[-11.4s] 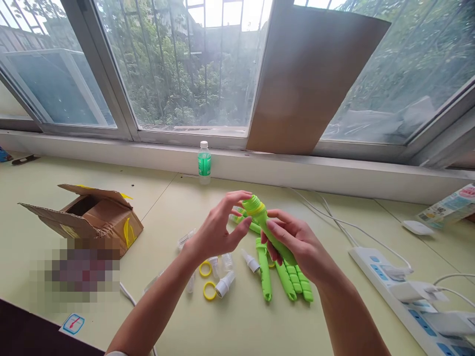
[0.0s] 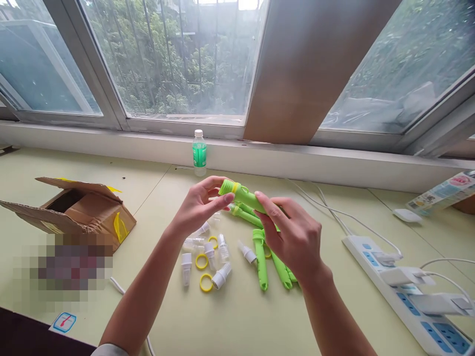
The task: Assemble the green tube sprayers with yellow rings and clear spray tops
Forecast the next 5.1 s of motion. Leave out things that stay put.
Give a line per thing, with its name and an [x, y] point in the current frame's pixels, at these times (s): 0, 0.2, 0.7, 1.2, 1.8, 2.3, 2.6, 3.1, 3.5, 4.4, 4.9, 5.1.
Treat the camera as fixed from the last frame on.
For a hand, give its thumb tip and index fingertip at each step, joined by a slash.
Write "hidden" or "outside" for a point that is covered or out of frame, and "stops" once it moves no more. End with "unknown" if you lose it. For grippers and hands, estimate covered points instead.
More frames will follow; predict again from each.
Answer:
green plastic tube: [250, 200] [249, 202] [255, 210] [254, 213] [262, 209] [256, 211] [254, 211] [259, 209] [275, 207] [272, 208] [261, 218] [259, 220]
yellow ring: [235, 189] [234, 192] [237, 202] [237, 206] [244, 202] [236, 207] [236, 204] [255, 201] [272, 197] [269, 202] [254, 212] [251, 214]
white spray nozzle: [200, 230] [200, 230] [200, 230] [211, 214] [222, 196] [219, 194] [217, 194] [246, 183] [266, 176] [257, 182] [238, 198] [236, 201]
clear plastic cap: [223, 248] [223, 248] [223, 248] [223, 248] [223, 248] [223, 248] [223, 248] [223, 248] [223, 248] [221, 186] [229, 188] [232, 193]
left hand: [235, 198]/[235, 186] [234, 202]/[234, 188] [219, 222]/[214, 213] [206, 228]/[207, 226] [224, 194]/[226, 199] [224, 195]/[230, 192] [229, 201]/[218, 172] [231, 205]/[229, 183] [235, 240]/[227, 235] [215, 181]/[210, 176] [229, 192]/[221, 175] [237, 199]/[233, 184]
right hand: [265, 211]/[258, 195] [262, 214]/[255, 197] [262, 219]/[253, 204] [262, 221]/[253, 206] [271, 218]/[262, 203] [267, 219]/[254, 206] [256, 221]/[247, 209] [244, 215]/[260, 224] [257, 209]/[275, 221] [257, 214]/[276, 222] [250, 225]/[261, 230] [248, 227]/[258, 227]

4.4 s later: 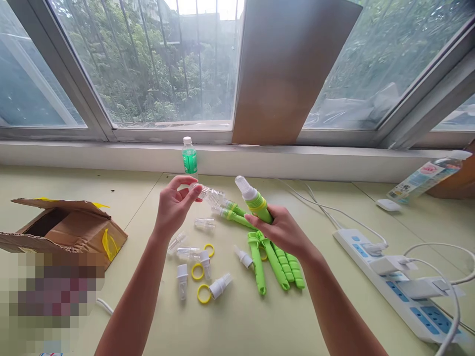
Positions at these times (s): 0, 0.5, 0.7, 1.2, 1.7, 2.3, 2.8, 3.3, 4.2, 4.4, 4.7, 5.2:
green plastic tube: [262, 211] [252, 221] [251, 224] [253, 216] [252, 219] [262, 220] [260, 223] [250, 224] [249, 227] [247, 226] [247, 222] [244, 227]
yellow ring: [258, 206] [245, 217] [242, 218] [238, 212] [234, 213] [242, 216] [240, 220] [226, 221] [225, 220] [224, 221] [225, 217] [221, 222]
white spray nozzle: [245, 187] [228, 204] [226, 207] [220, 208] [217, 208] [224, 212] hidden hidden hidden hidden hidden hidden
clear plastic cap: [209, 195] [214, 198] [219, 202] [212, 206] [213, 207] [219, 210] [217, 216] [211, 220] [211, 218] [210, 219] [211, 215] [207, 220]
left hand: [203, 189]/[199, 184] [218, 200]/[208, 183] [226, 206]/[221, 191] [222, 203]/[214, 199] [213, 193]/[213, 202] [223, 208]/[217, 197] [227, 212]/[223, 203] [222, 199]/[219, 210] [216, 192]/[214, 206] [213, 197]/[211, 204] [212, 193]/[212, 197] [215, 193]/[214, 205]
right hand: [247, 218]/[267, 225] [242, 230]/[253, 234] [240, 232]/[250, 232] [248, 223]/[243, 212] [254, 226]/[251, 221] [266, 226]/[263, 220] [262, 227]/[260, 223] [251, 230]/[247, 221] [249, 232]/[245, 223] [247, 230]/[242, 230] [247, 228]/[240, 218] [248, 234]/[240, 224]

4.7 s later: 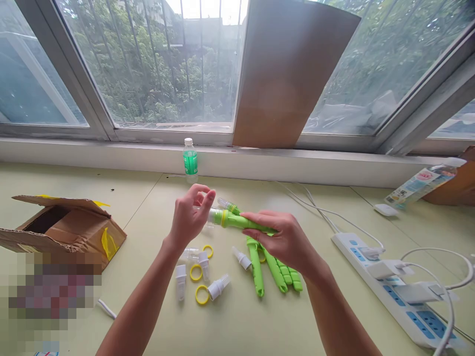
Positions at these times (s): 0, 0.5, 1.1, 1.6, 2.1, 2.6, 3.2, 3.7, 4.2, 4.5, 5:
green plastic tube: [246, 223] [243, 229] [241, 229] [242, 228] [242, 228] [239, 232] [238, 229] [239, 227] [239, 222] [238, 228] [238, 227]
yellow ring: [224, 219] [221, 223] [220, 224] [221, 224] [222, 224] [218, 227] [218, 226] [220, 223] [219, 218] [217, 223] [217, 223]
clear plastic cap: [212, 216] [209, 221] [208, 220] [205, 219] [210, 223] [207, 224] [209, 223] [204, 218] [209, 216] [207, 221] [206, 220]
left hand: [212, 194]/[212, 199] [215, 194]/[214, 206] [214, 193]/[210, 205] [208, 203]/[208, 202] [218, 196]/[216, 207] [218, 197]/[212, 208] [215, 197]/[211, 204] [208, 202]/[208, 202] [211, 191]/[210, 201] [213, 193]/[208, 206] [209, 194]/[207, 201]
right hand: [246, 230]/[239, 220] [247, 236]/[239, 226] [243, 238]/[236, 225] [242, 236]/[233, 227] [252, 232]/[236, 224] [240, 241]/[232, 227] [238, 236]/[230, 231] [238, 234]/[229, 227] [248, 225]/[235, 216] [236, 234]/[233, 221] [232, 234]/[229, 230]

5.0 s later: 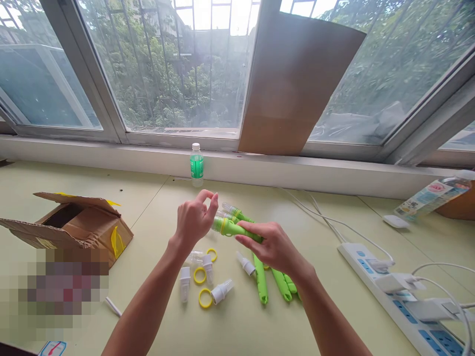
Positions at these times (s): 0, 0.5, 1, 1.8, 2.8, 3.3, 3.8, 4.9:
green plastic tube: [243, 231] [243, 229] [249, 228] [233, 241] [230, 242] [238, 223] [235, 234] [251, 227]
yellow ring: [223, 226] [224, 224] [230, 223] [219, 232] [215, 231] [223, 217] [221, 228] [232, 221]
clear plastic cap: [213, 222] [210, 218] [218, 220] [201, 222] [205, 223] [204, 211] [210, 223] [219, 218]
left hand: [216, 198]/[214, 204] [215, 199]/[212, 199] [219, 194]/[215, 204] [212, 208]/[207, 206] [206, 198]/[203, 202] [191, 183]/[207, 197] [207, 190]/[202, 198] [218, 192]/[218, 206]
right hand: [238, 238]/[235, 234] [237, 235]/[232, 229] [253, 228]/[253, 214] [229, 234]/[228, 252] [225, 236]/[223, 251] [242, 226]/[237, 215] [236, 227]/[239, 249] [242, 231]/[254, 237]

